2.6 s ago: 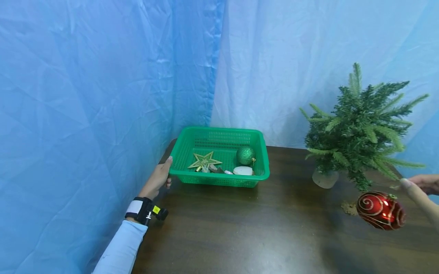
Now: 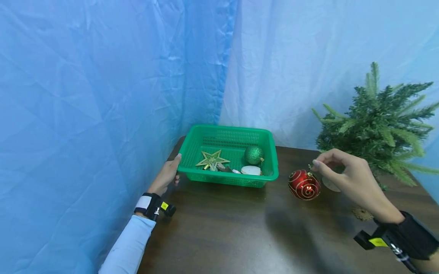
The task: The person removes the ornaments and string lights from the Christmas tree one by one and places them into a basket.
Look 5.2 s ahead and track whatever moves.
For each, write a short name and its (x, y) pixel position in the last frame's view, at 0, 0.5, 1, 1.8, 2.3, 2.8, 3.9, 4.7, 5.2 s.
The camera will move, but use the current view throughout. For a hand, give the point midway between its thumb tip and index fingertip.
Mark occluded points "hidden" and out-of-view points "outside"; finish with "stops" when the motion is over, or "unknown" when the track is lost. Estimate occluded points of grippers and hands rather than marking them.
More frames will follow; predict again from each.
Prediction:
red bauble with gold swirls: (305, 185) (295, 179) (288, 174) (276, 170) (268, 169) (263, 166) (248, 165) (252, 161) (252, 161)
right hand: (312, 164) (302, 157) (294, 152) (281, 148) (273, 147) (266, 145) (250, 151) (308, 208) unknown

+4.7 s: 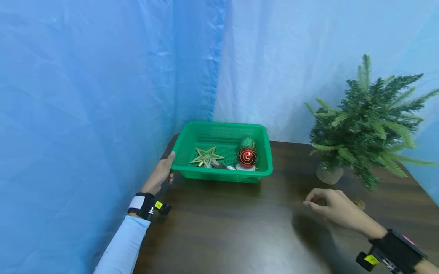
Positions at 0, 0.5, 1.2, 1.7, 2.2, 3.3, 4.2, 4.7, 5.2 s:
brown pine cone ornament: (359, 204) (362, 205) (365, 207) (379, 201) (367, 205) (347, 199) (330, 191) (325, 192) (320, 187)

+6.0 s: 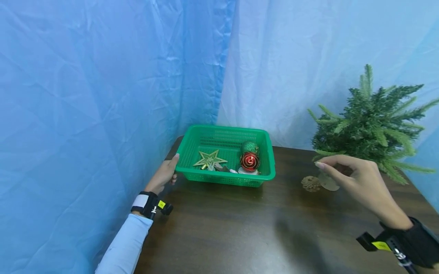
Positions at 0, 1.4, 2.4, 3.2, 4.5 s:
brown pine cone ornament: (311, 183) (285, 174) (264, 172) (255, 171) hidden
right hand: (316, 165) (288, 157) (266, 155) (259, 157) unknown

